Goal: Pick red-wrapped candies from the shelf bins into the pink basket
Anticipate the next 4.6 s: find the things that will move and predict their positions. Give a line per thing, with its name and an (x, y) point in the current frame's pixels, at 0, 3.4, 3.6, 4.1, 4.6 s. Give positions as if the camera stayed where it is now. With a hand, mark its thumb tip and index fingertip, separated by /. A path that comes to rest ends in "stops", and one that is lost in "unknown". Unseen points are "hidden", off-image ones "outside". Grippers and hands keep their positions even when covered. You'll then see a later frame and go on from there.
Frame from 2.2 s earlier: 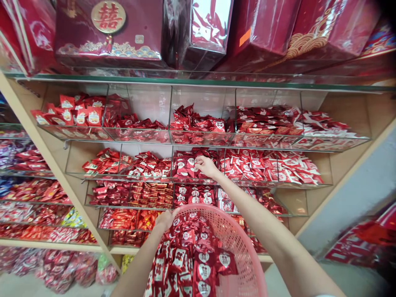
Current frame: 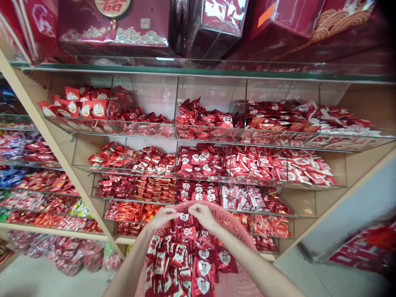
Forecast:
red candy packet with white heart: (226, 259) hidden (226, 262) (231, 271) (231, 270)
left hand: (180, 215)/(179, 218) (184, 213)/(181, 217) (183, 214)/(180, 219) (181, 207)/(180, 206) (182, 209)/(181, 205)

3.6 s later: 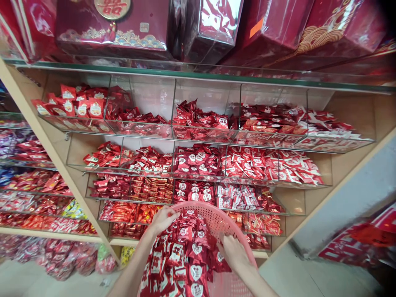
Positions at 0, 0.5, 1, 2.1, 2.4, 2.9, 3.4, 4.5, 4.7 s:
pink plastic basket: (199, 259) (202, 256) (201, 257) (201, 252) (201, 255) (201, 268) (201, 267) (201, 257) (201, 256)
red candy packet with white heart: (221, 259) (226, 268) (226, 267) (222, 262) stops
red candy packet with white heart: hidden hidden hidden hidden (200, 170) (209, 175) (204, 258) hidden hidden
left hand: (180, 213)/(176, 218) (178, 207)/(176, 206) (178, 208)/(177, 205) stops
right hand: (224, 243)/(221, 240) (228, 251)/(228, 259) (226, 249)/(226, 256) (196, 170)/(202, 162) (197, 171)/(203, 162) (207, 184)/(206, 175) (213, 271)/(204, 251) (188, 167)/(191, 172) (186, 167)/(189, 172)

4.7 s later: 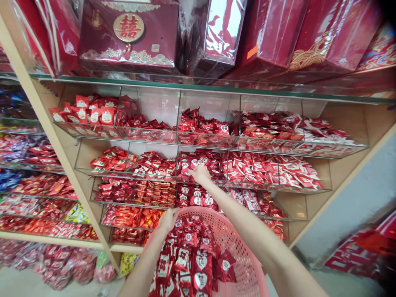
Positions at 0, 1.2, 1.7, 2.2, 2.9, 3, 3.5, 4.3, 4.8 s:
pink plastic basket: (204, 261) (204, 274) (204, 275) (205, 269) (204, 266) (204, 266) (203, 275) stops
red candy packet with white heart: (192, 169) (223, 262) (222, 263) (217, 262) stops
red candy packet with white heart: hidden hidden hidden hidden (216, 169) (218, 168) (226, 191) (226, 273) (225, 280)
right hand: (190, 171)/(192, 176) (230, 254)/(230, 255) (231, 253)/(232, 256) (220, 212)/(221, 214) (221, 171)/(219, 172) (221, 170)/(219, 170) (224, 192)/(224, 196) (231, 269)/(233, 269) unknown

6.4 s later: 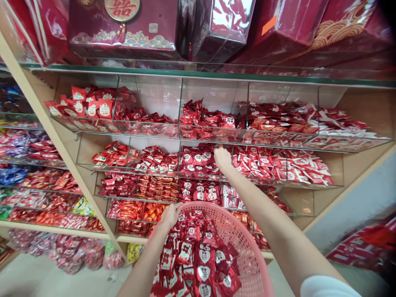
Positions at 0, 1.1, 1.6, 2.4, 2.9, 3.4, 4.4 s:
pink plastic basket: (208, 258) (207, 261) (206, 266) (207, 261) (207, 259) (207, 267) (207, 261)
red candy packet with white heart: (217, 149) (213, 180) (206, 241) hidden hidden hidden hidden
red candy packet with white heart: hidden hidden hidden hidden (191, 167) (197, 176) (221, 249)
right hand: (217, 152)/(215, 152) (218, 187)/(218, 192) (213, 242)/(210, 245) (208, 207)/(206, 211) (191, 168)/(197, 174) (201, 177)/(206, 183) (221, 229)/(224, 230)

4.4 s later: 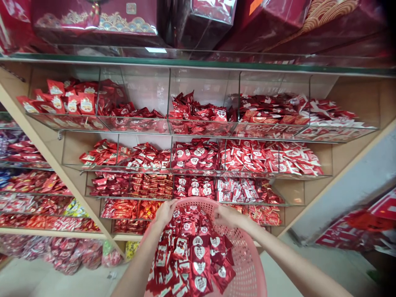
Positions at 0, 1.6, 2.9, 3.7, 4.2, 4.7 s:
pink plastic basket: (202, 255) (202, 262) (202, 257) (201, 264) stops
red candy packet with white heart: hidden (200, 224) (220, 287) (218, 286) (221, 280) (224, 274)
right hand: (215, 223)/(218, 225) (205, 218)/(211, 221) (221, 228)/(224, 230) outside unknown

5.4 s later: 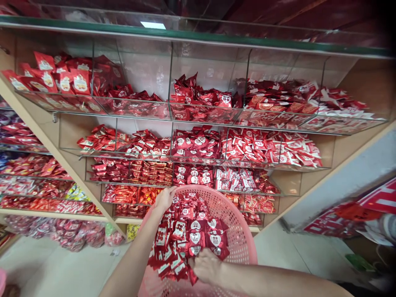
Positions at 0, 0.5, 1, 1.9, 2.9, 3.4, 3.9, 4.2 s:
pink plastic basket: (197, 246) (198, 244) (199, 241) (198, 241) (197, 246) (197, 245) (197, 239) (198, 236)
right hand: (200, 272)/(194, 270) (201, 266)/(190, 255) (191, 172)/(191, 175) unknown

